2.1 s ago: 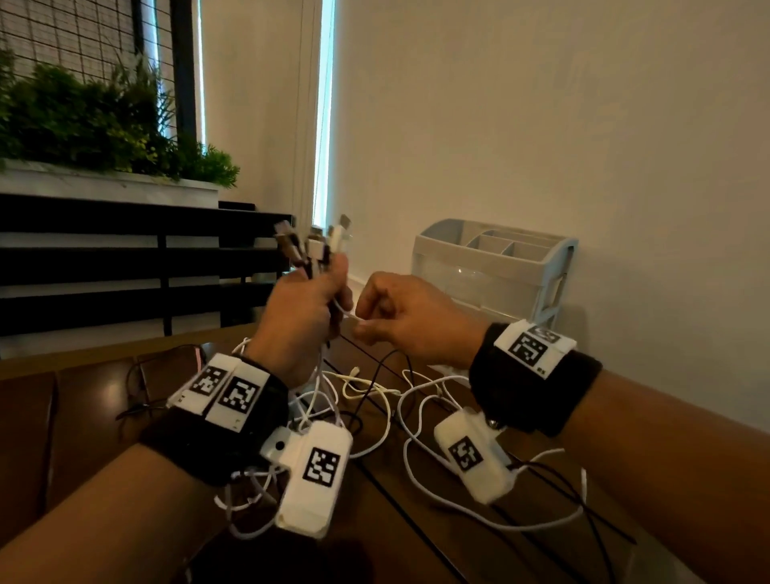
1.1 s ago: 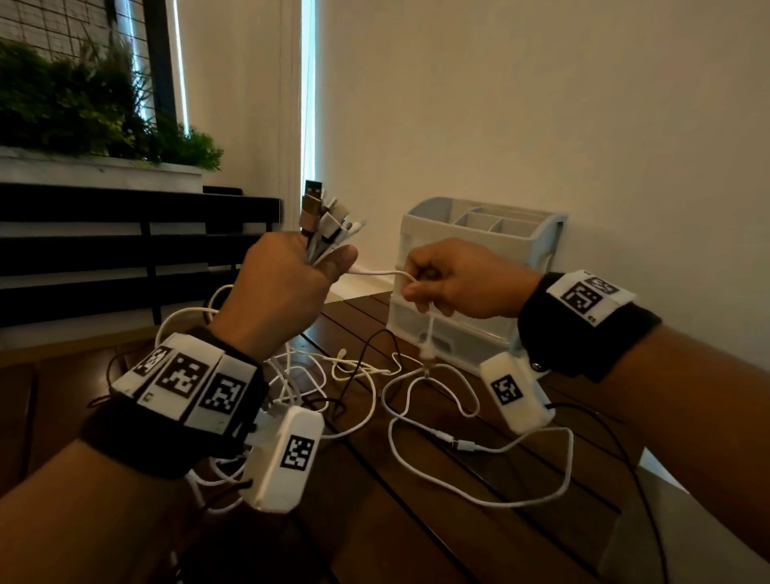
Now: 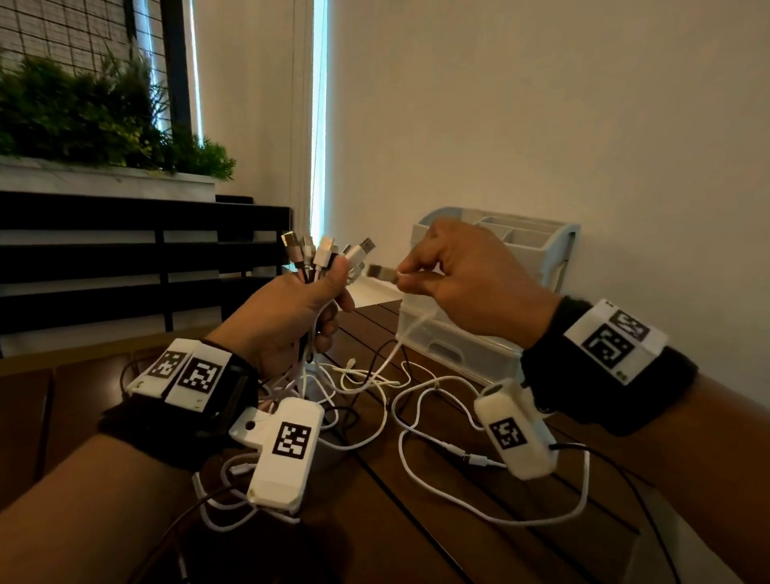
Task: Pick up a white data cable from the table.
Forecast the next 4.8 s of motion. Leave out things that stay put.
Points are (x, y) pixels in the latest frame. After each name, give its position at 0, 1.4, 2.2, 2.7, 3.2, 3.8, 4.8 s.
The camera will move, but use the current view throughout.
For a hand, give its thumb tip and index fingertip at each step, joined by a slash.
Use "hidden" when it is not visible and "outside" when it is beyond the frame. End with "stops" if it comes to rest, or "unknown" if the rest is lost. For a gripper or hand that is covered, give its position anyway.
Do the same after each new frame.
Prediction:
bundle of data cables: (313, 301) (273, 279) (335, 314) (334, 305) (330, 300) (266, 294) (286, 269)
white data cable: (451, 494) (451, 494) (415, 486) (438, 409) (417, 383) (407, 332) (457, 277)
left hand: (352, 260)/(352, 303) (298, 181)/(292, 228) (385, 282)/(368, 311) (375, 266)/(365, 303) (368, 258)/(382, 281) (250, 183)/(254, 235) (341, 178)/(330, 205)
right hand: (397, 276)/(392, 274) (404, 361)/(403, 330) (476, 406)/(486, 405) (386, 263)/(393, 297) (372, 283)/(369, 283) (418, 334)/(422, 346) (472, 327)/(472, 340)

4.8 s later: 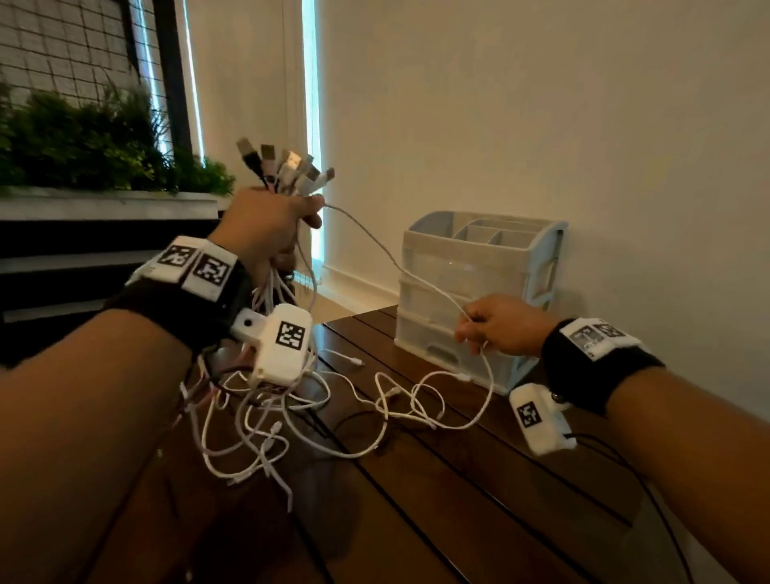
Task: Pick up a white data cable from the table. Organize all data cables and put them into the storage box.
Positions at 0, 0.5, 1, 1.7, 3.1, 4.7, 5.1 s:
bundle of data cables: (274, 283) (282, 281) (337, 277) (398, 215) (386, 226) (370, 316) (369, 324)
white data cable: (427, 283) (460, 233) hidden hidden hidden hidden hidden
left hand: (321, 193)/(313, 220) (331, 204)/(324, 222) (381, 168)/(365, 195) (377, 99)/(376, 149) (398, 150)/(386, 185) (248, 351)/(245, 342) unknown
right hand: (460, 328)/(461, 340) (502, 262)/(508, 275) (345, 294)/(372, 215) (387, 249)/(391, 248) (366, 230)/(369, 235) (323, 287)/(345, 309) (316, 296)/(341, 316)

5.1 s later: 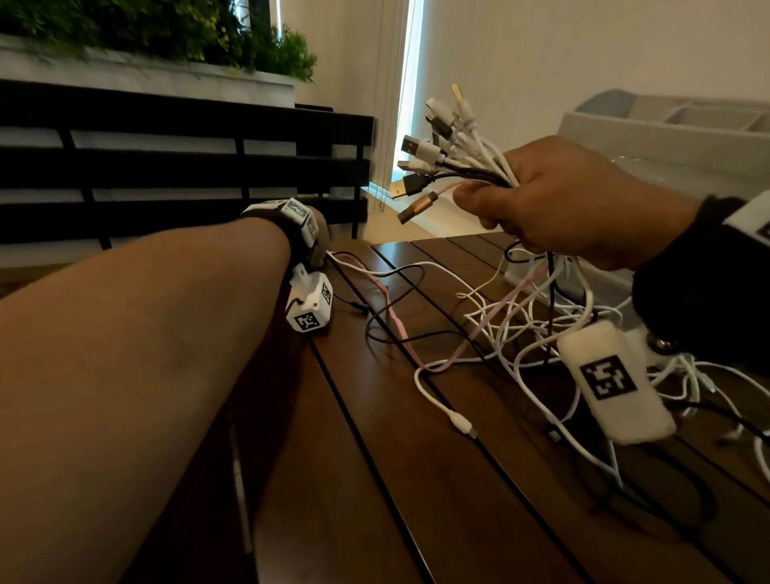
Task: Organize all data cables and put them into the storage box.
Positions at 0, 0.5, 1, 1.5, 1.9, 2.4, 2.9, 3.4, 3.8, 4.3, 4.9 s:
bundle of data cables: (529, 241) (534, 246) (572, 220) (700, 207) (705, 161) (647, 176) (691, 210) (715, 179) outside (619, 85) (656, 24)
right hand: (450, 185)/(481, 224) (452, 191)/(483, 229) (529, 103)/(545, 158) (701, 36)/(693, 106) (658, 130)/(631, 165) (601, 225)/(580, 205) outside (617, 222)/(626, 212) outside (753, 223)/(764, 207) (603, 316)/(592, 309)

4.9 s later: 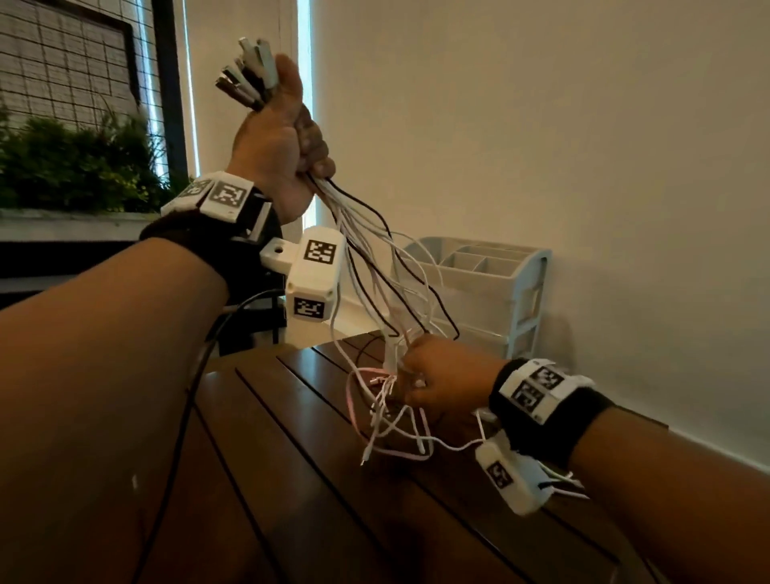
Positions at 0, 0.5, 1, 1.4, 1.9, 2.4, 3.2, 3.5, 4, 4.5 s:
bundle of data cables: (367, 259) (357, 272) (388, 275) (390, 280) (401, 288) (391, 282) (403, 287) (388, 251) (383, 228) (381, 232)
left hand: (285, 57)/(291, 130) (259, 77)/(271, 140) (373, 134)/(369, 191) (327, 132)/(325, 198) (344, 129)/(343, 193) (337, 139)/(311, 189) (397, 300)/(398, 291) (349, 248)/(346, 244) (348, 198)/(348, 190) (342, 196)/(344, 180)
right hand: (401, 394)/(401, 389) (454, 385)/(462, 400) (355, 276)/(368, 226) (396, 316)/(399, 315) (397, 322)/(414, 219) (413, 324)/(420, 324) (397, 295)/(389, 266) (410, 323)/(410, 313) (443, 316)/(449, 270) (436, 389)/(439, 379)

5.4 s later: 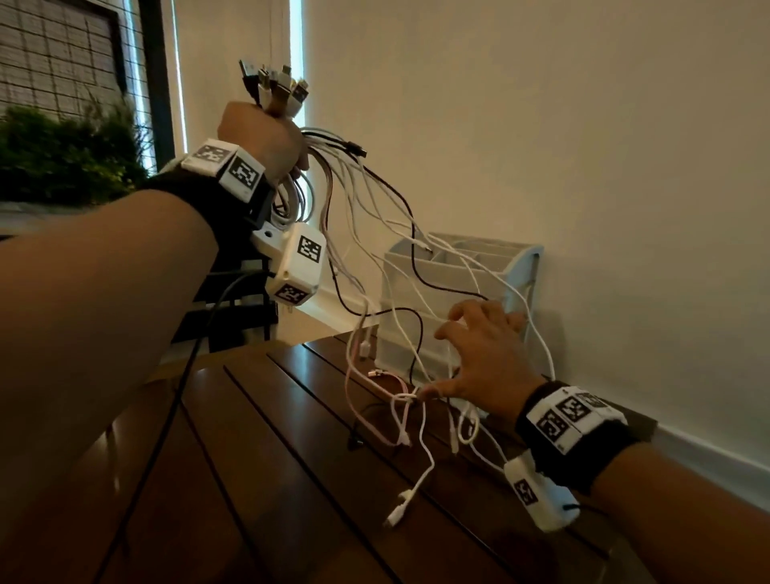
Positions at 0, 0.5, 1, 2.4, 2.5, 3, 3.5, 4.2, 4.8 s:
bundle of data cables: (355, 223) (351, 225) (351, 224) (376, 250) (375, 249) (365, 231) (356, 224) (376, 232) (394, 227)
left hand: (304, 159)/(300, 159) (290, 153)/(283, 152) (296, 145)/(295, 149) (330, 192)/(332, 193) (330, 190)/(331, 190) (311, 149)/(315, 151) (303, 138)/(312, 145) (347, 188)/(349, 180) (369, 224)/(367, 212)
right hand: (417, 398)/(435, 344) (417, 397)/(427, 405) (430, 361)/(434, 353) (450, 246)/(432, 252) (447, 252)/(424, 266) (451, 407)/(438, 371) (448, 389)/(447, 396) (435, 311)/(457, 286) (383, 254)/(392, 261)

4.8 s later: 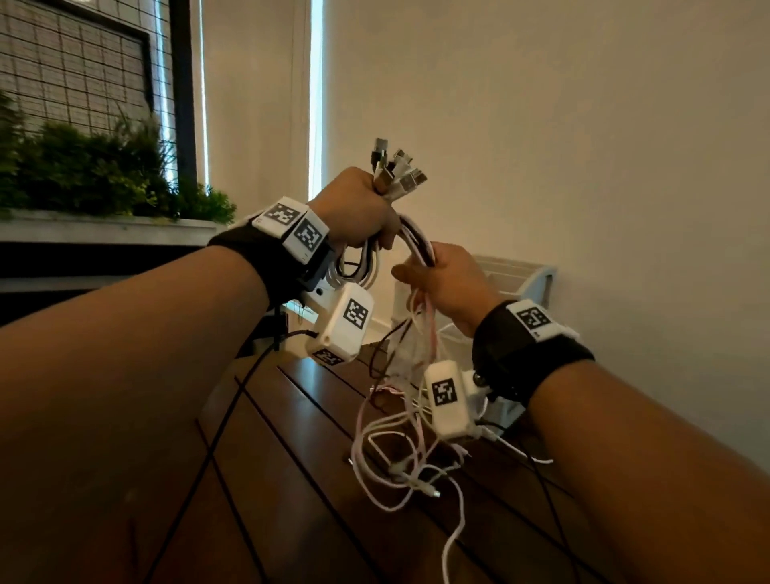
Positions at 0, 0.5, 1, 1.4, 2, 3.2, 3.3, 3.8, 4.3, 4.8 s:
bundle of data cables: (409, 247) (380, 293) (339, 326) (374, 342) (381, 305) (371, 239) (376, 240) (358, 229) (391, 245) (420, 233)
left hand: (385, 244)/(383, 233) (318, 291)/(313, 284) (333, 258)/(309, 255) (401, 341)/(385, 324) (359, 317)/(347, 308) (340, 198)/(319, 192) (345, 194)/(324, 190) (335, 177)/(316, 185) (384, 211)/(367, 205) (411, 218)/(396, 204)
right hand: (397, 273)/(406, 280) (439, 337)/(448, 343) (417, 381)/(422, 381) (378, 361)/(384, 362) (405, 345)/(411, 341) (481, 345)/(471, 359) (481, 372)/(469, 385) (505, 435)/(506, 447) (476, 342)/(471, 304) (414, 277)/(412, 282)

